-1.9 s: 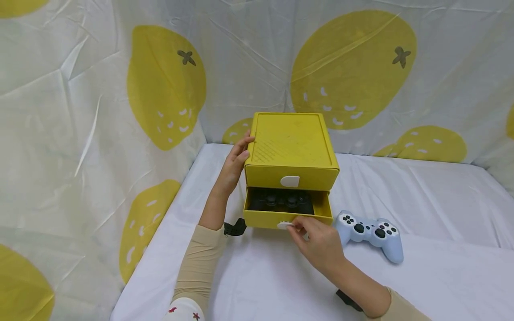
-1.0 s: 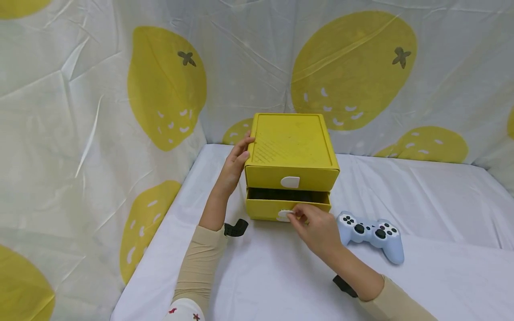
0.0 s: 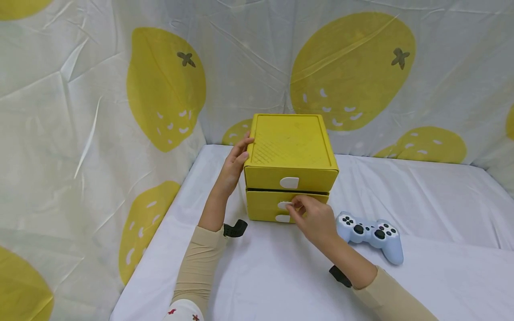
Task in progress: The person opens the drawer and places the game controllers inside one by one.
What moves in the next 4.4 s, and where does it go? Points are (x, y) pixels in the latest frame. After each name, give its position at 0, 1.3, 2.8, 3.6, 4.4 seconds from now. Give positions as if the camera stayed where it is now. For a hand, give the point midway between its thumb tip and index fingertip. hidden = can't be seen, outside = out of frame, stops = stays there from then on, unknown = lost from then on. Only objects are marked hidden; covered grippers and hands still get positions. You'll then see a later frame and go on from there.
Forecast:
right hand: (296, 207) (296, 205) (293, 221) (294, 226) (295, 233)

